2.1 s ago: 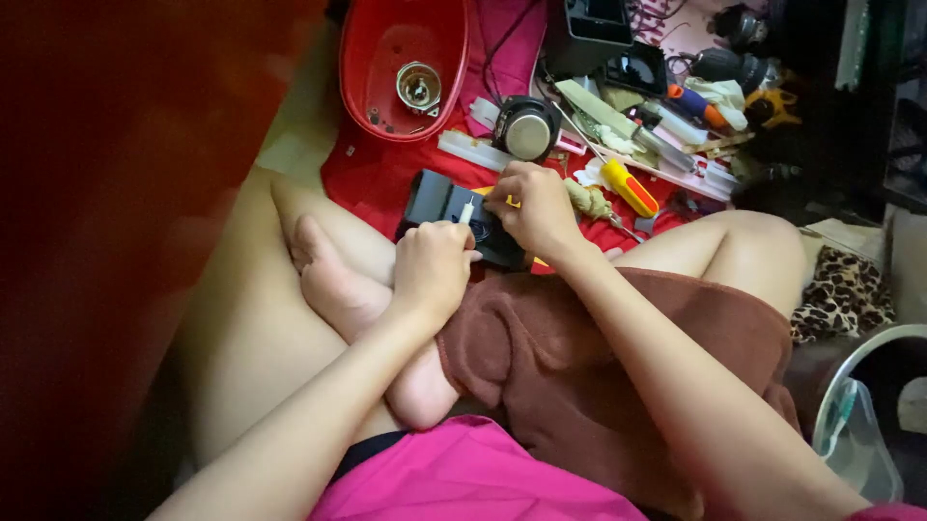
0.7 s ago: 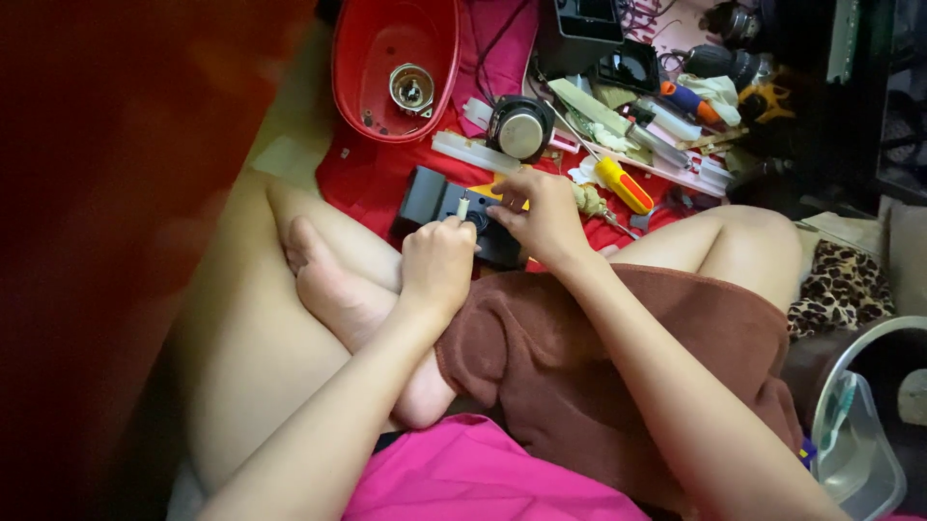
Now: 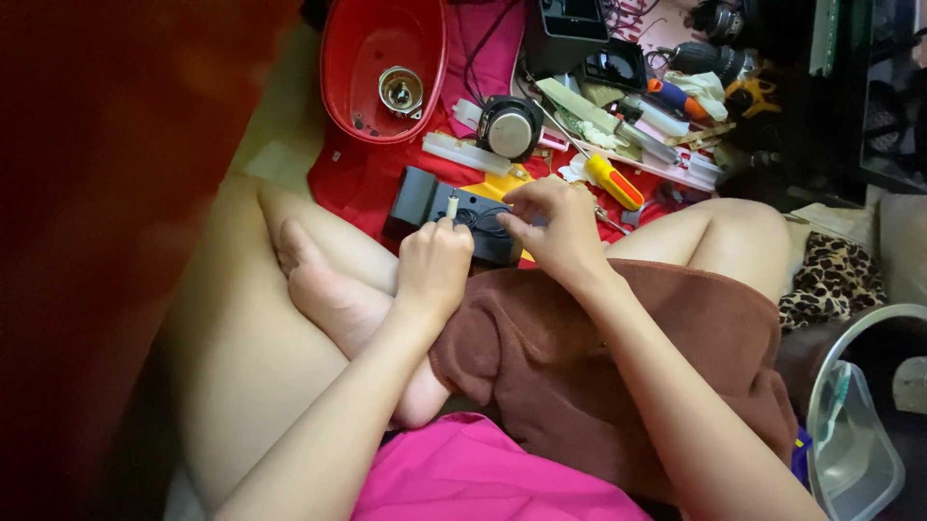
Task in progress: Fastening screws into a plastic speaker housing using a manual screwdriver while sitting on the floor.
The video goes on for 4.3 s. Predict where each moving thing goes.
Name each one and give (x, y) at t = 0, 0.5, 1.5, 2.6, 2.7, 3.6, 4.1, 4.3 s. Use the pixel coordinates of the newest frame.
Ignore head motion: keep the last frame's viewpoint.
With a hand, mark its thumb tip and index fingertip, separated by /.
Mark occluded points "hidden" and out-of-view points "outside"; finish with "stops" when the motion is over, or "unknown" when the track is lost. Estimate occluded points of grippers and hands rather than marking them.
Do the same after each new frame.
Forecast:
yellow and red screwdriver: (604, 174) (604, 174) (607, 158) (566, 177) (550, 181) (511, 203) (496, 202) (495, 200)
black plastic speaker housing with cable: (455, 217) (464, 218) (460, 211) (477, 189) (477, 191) (475, 196) (458, 197) (458, 198)
left hand: (454, 237)/(455, 240) (466, 241)/(448, 233) (460, 256)/(442, 243) (434, 189)/(411, 158) (433, 191)/(410, 160) (458, 213)/(447, 155) (510, 216)/(494, 194) (496, 205)/(498, 193)
right hand: (506, 221)/(504, 202) (536, 216)/(532, 206) (613, 174)/(633, 160) (541, 173)/(565, 150) (536, 175)/(559, 150) (486, 211)/(475, 152) (503, 220)/(514, 171) (496, 214)/(526, 180)

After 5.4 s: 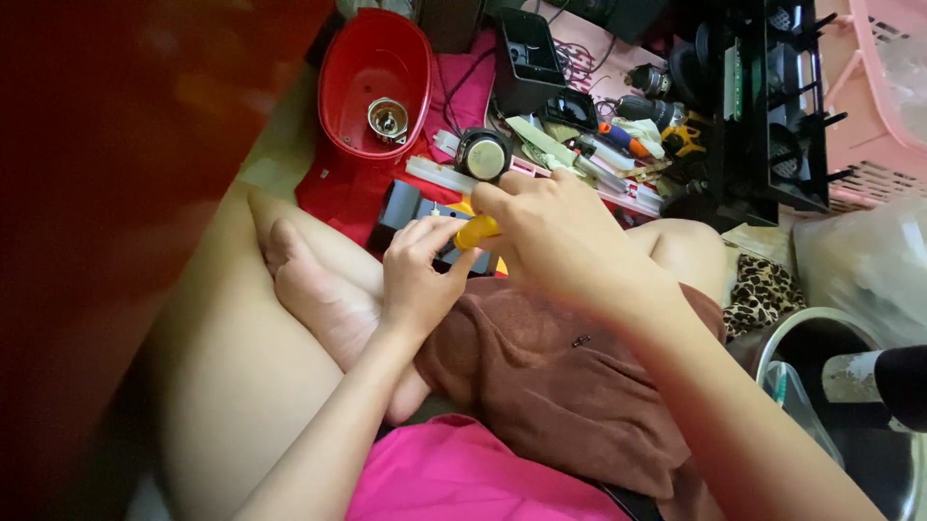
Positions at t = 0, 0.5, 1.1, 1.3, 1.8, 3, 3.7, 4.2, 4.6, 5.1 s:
left hand: (478, 247)/(477, 228) (476, 244)/(477, 234) (477, 248)/(474, 227) (470, 244)/(477, 229) (476, 255)/(477, 232) (471, 252)/(478, 230) (467, 255)/(480, 232) (457, 244)/(475, 246) (465, 252)/(475, 250) (480, 253)/(468, 233)
right hand: (484, 240)/(485, 208) (486, 255)/(502, 208) (476, 250)/(490, 206) (473, 239)/(495, 219) (483, 244)/(491, 222) (486, 261)/(491, 226) (475, 265)/(495, 221) (473, 253)/(493, 226) (472, 245)/(492, 231) (496, 248)/(497, 222)

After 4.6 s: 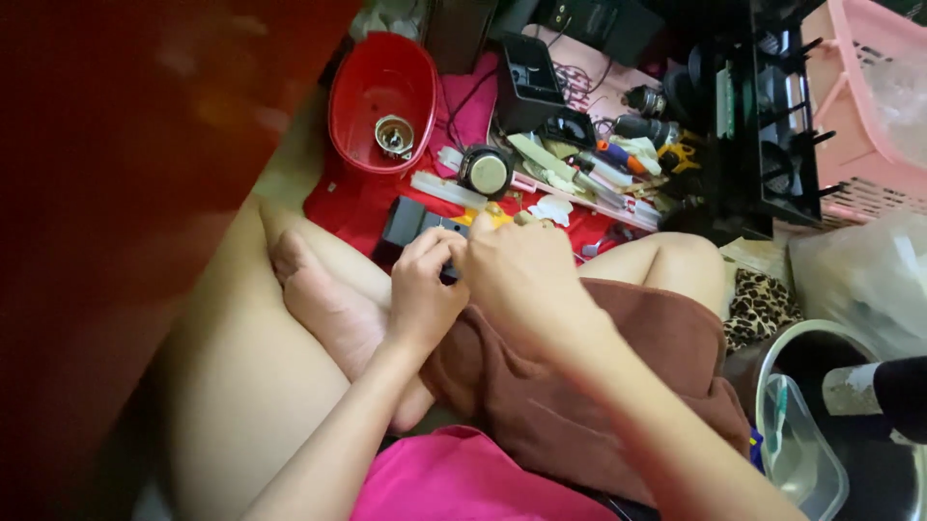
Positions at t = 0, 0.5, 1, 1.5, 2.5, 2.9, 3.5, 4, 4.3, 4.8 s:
yellow and red screwdriver: (466, 246) (467, 247) (476, 235) (525, 189) (482, 189) stops
left hand: (463, 263)/(473, 261) (478, 264)/(467, 244) (457, 255)/(461, 246) (445, 272)/(410, 217) (485, 250)/(458, 202) (493, 220)/(479, 201) (486, 226)/(479, 206) stops
right hand: (471, 255)/(489, 242) (493, 258)/(494, 233) (456, 263)/(471, 213) (516, 178)/(534, 175) (477, 203)/(476, 155) (488, 201)/(479, 168) (487, 204)/(486, 175) (490, 204)/(486, 178) (489, 207)/(485, 181) (486, 202)/(497, 169)

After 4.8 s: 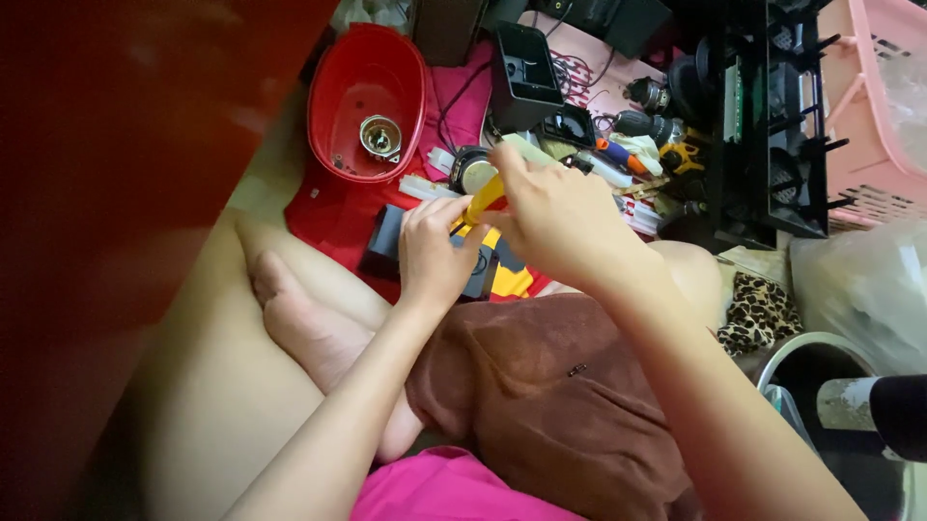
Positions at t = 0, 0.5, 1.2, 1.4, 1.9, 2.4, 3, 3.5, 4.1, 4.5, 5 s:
left hand: (487, 225)/(481, 201) (484, 230)/(488, 216) (486, 231)/(484, 215) (486, 231)/(481, 212) (484, 227)/(482, 208) (483, 231)/(481, 208) (482, 226)/(481, 213) (484, 224)/(481, 217) (475, 233)/(472, 222) (477, 232)/(474, 213) (480, 226)/(475, 206)
right hand: (489, 209)/(503, 171) (487, 204)/(510, 185) (483, 213)/(501, 188) (500, 215)/(500, 179) (488, 220)/(504, 181) (486, 217)/(499, 188) (479, 212)/(486, 183) (486, 194)/(511, 180) (474, 204)/(498, 184) (478, 208)/(495, 187) (477, 208)/(491, 185)

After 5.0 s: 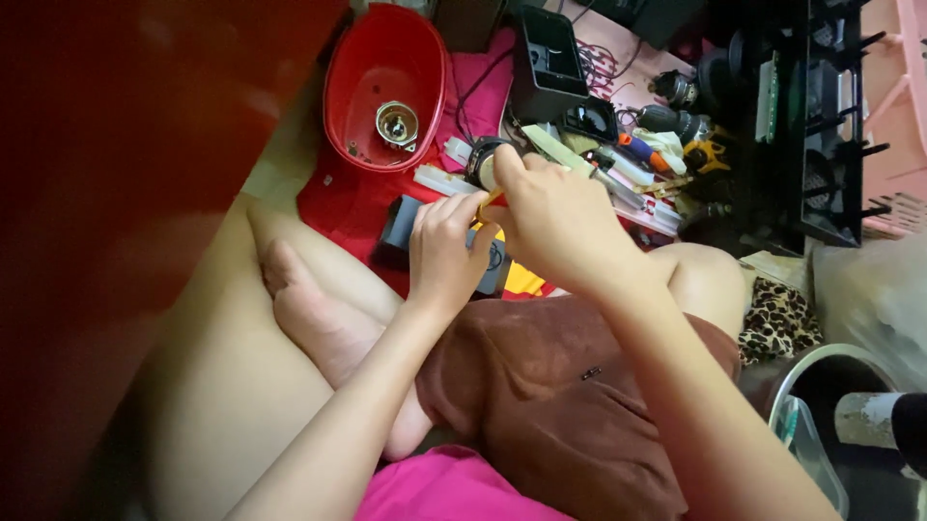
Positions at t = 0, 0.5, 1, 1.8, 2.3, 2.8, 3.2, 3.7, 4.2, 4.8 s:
yellow and red screwdriver: (491, 203) (496, 201) (495, 186) (492, 205) (490, 207) (490, 212) (492, 197) (488, 199) (539, 188) (676, 248)
black plastic speaker housing with cable: (442, 246) (444, 249) (442, 248) (442, 248) (442, 248) (442, 248) (442, 248) (442, 248) (454, 254) (457, 259)
left hand: (495, 225)/(492, 204) (499, 208)/(487, 216) (510, 241)/(500, 189) (522, 217)/(506, 193) (511, 229)/(504, 210) (530, 224)/(507, 211) (521, 215)/(511, 201) (509, 215)/(493, 201) (514, 258)/(489, 185) (455, 276)/(456, 255)
right hand: (495, 207)/(510, 183) (496, 184)/(526, 180) (487, 172)/(528, 180) (486, 195)/(511, 185) (490, 185)/(522, 196) (491, 179)/(528, 181) (498, 209)/(515, 186) (491, 204)/(507, 183) (541, 158)/(576, 186) (730, 225)/(693, 254)

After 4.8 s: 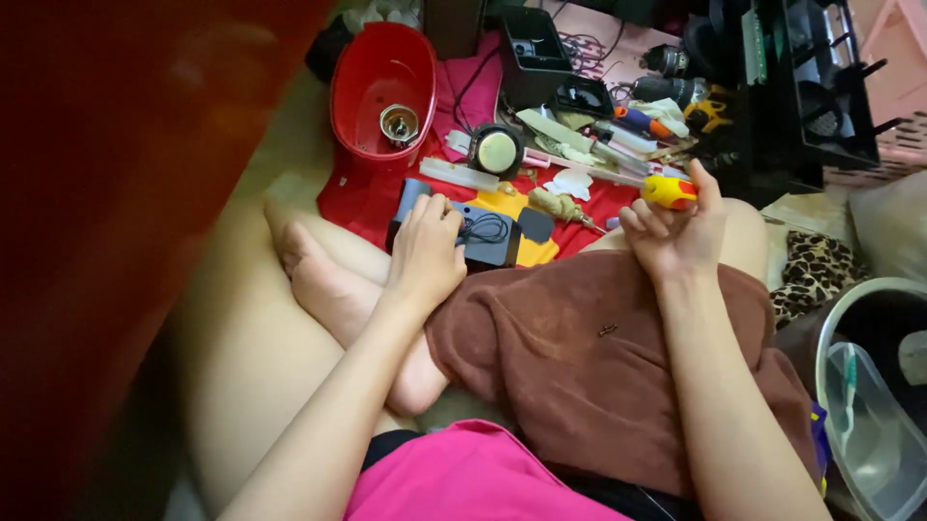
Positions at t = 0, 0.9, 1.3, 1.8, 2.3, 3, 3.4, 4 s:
yellow and red screwdriver: (659, 190) (654, 194) (631, 205) (575, 172) (556, 174) (490, 204) (495, 193) (487, 198)
left hand: (459, 250)/(457, 229) (443, 247)/(442, 242) (463, 255)/(458, 243) (490, 233)/(484, 250) (441, 249)/(427, 200) (489, 240)/(476, 213) (498, 228)/(481, 213) (501, 226)/(481, 213)
right hand: (705, 156)/(677, 193) (706, 159)/(683, 190) (690, 149)/(674, 183) (561, 167)/(581, 163) (496, 205)/(491, 210) (485, 233)/(480, 238) (486, 241)/(487, 239) (486, 199)/(488, 221)

